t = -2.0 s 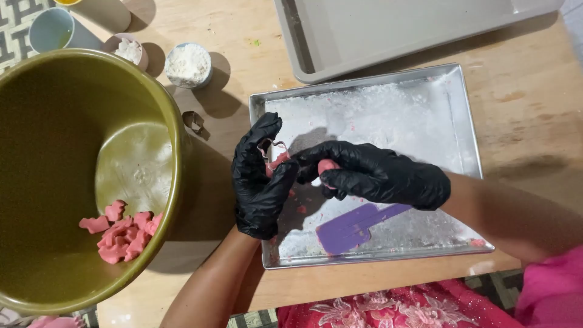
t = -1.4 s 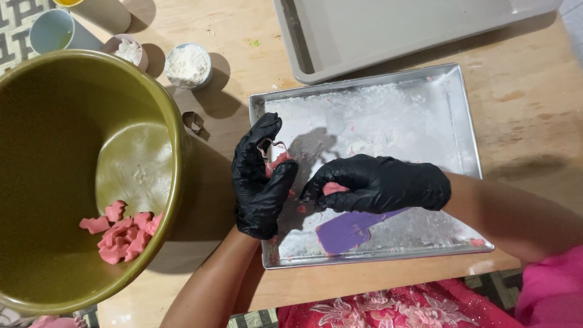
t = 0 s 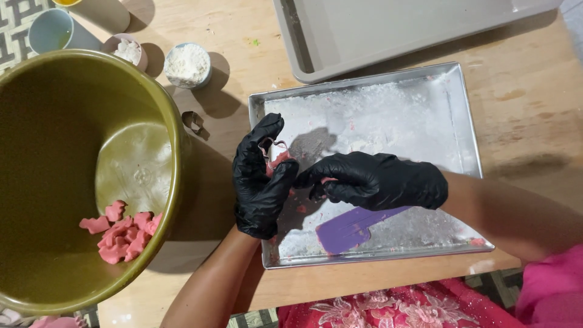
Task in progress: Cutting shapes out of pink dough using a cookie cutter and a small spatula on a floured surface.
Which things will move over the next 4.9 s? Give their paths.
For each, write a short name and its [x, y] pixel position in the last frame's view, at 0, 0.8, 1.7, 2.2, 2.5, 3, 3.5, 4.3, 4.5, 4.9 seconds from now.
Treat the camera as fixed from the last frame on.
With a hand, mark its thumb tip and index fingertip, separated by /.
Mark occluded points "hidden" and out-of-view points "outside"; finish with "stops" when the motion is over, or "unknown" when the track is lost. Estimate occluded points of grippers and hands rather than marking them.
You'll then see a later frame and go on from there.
small round piece of pink dough: [329, 183] [322, 176] [340, 165] [335, 165] [336, 170] [333, 167] [331, 160] [331, 170] [328, 173] [328, 173]
right hand: [322, 188]/[305, 184] [311, 186]/[290, 159] [320, 183]/[314, 164] [318, 184]/[311, 163] [317, 183]/[316, 177] [320, 174]/[308, 170] [312, 170]/[300, 142] [319, 175]/[306, 158] [319, 172]/[307, 159] [316, 170]/[302, 160]

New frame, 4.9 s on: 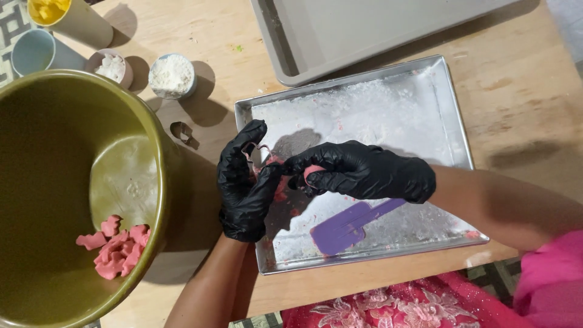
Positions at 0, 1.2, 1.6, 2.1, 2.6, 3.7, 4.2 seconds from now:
small round piece of pink dough: [314, 175] [320, 146] [322, 187] [310, 177] [311, 177] [306, 183] [306, 183]
right hand: [303, 172]/[289, 163] [310, 150]/[298, 129] [314, 191]/[295, 169] [309, 178]/[295, 162] [312, 179]/[305, 170] [358, 223]/[333, 196] [355, 227]/[326, 201]

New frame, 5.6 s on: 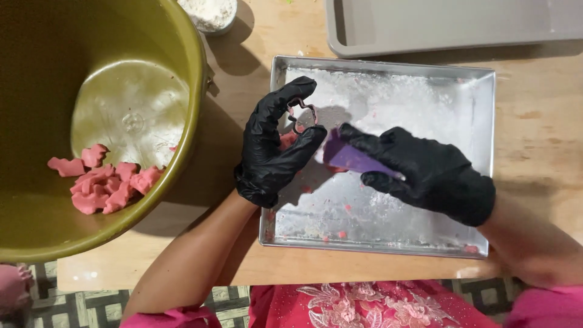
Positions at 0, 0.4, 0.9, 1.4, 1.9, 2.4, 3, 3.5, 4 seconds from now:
purple spatula: [364, 160] [360, 160] [365, 152] [361, 159] [363, 150] [358, 158] [409, 119] [386, 128] [398, 129]
right hand: [368, 181]/[358, 139] [361, 181]/[369, 166] [366, 173]/[357, 140] [359, 184]/[351, 159] [366, 175]/[349, 135] [358, 180]/[337, 143] [409, 142]/[398, 95] [383, 154]/[370, 111] [422, 138]/[388, 114]

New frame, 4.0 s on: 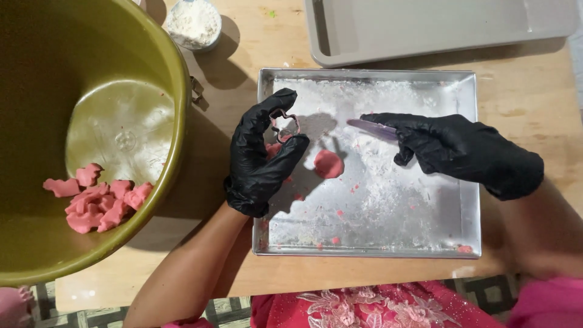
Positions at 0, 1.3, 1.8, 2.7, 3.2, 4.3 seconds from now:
metal cookie cutter with pink residue: [284, 127] [269, 148] [266, 152] [264, 151] [263, 149] [267, 151]
purple spatula: [386, 133] [359, 165] [360, 155] [347, 165] [353, 160] [343, 162]
left hand: [300, 134]/[286, 100] [283, 151]/[276, 123] [283, 160]/[269, 124] [280, 160]/[270, 126] [280, 156]/[270, 124] [284, 160]/[271, 125]
right hand: [408, 141]/[375, 119] [365, 190]/[341, 154] [367, 181]/[341, 141] [353, 191]/[327, 158] [361, 182]/[337, 153] [347, 185]/[326, 154]

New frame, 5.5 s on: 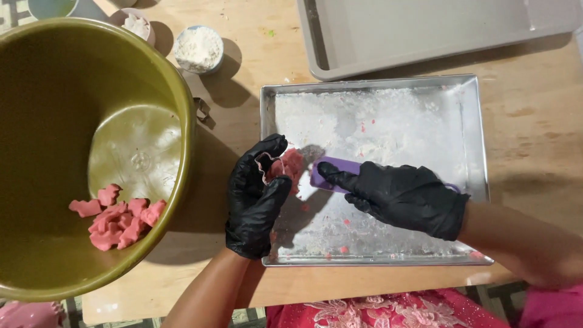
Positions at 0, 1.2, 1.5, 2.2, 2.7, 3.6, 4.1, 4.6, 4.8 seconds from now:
purple spatula: [352, 178] [366, 167] [362, 178] [364, 179] [358, 169] [357, 180] [368, 168] [362, 178] [367, 176]
right hand: [345, 203]/[327, 173] [375, 193]/[351, 152] [367, 203]/[345, 171] [370, 208]/[356, 174] [368, 199]/[344, 158] [364, 207]/[338, 167] [382, 190]/[358, 150] [365, 196]/[335, 160] [377, 193]/[351, 160]

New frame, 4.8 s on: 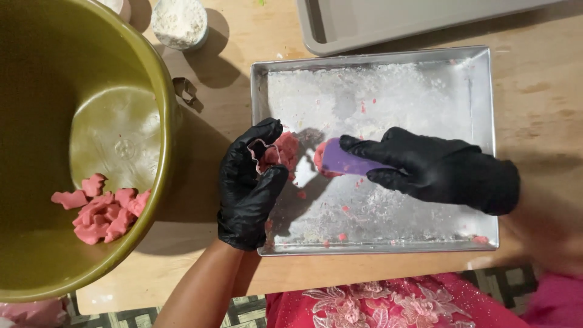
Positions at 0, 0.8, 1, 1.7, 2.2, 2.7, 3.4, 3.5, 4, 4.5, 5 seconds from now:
metal cookie cutter with pink residue: [264, 156] [262, 155] [264, 156] [264, 157] [266, 156] [267, 156] [316, 194] [315, 196] [335, 158] [332, 161] [330, 162]
purple spatula: [366, 160] [369, 158] [370, 154] [363, 151] [362, 195] [372, 217] stops
left hand: [279, 166]/[270, 129] [281, 164]/[268, 128] [280, 165]/[269, 129] [280, 165]/[270, 130] [282, 165]/[270, 130] [285, 166]/[272, 130] [326, 189]/[319, 157] [329, 198]/[317, 155] [286, 173]/[272, 133] [277, 165]/[270, 131] [277, 164]/[271, 132]
right hand: [377, 179]/[349, 143] [382, 178]/[352, 144] [383, 174]/[355, 132] [375, 170]/[351, 130] [381, 212]/[347, 176] [373, 148]/[357, 106] [329, 193]/[308, 166] [329, 194]/[310, 156] [343, 158]/[336, 150] [340, 159]/[330, 151] [342, 160]/[324, 146]

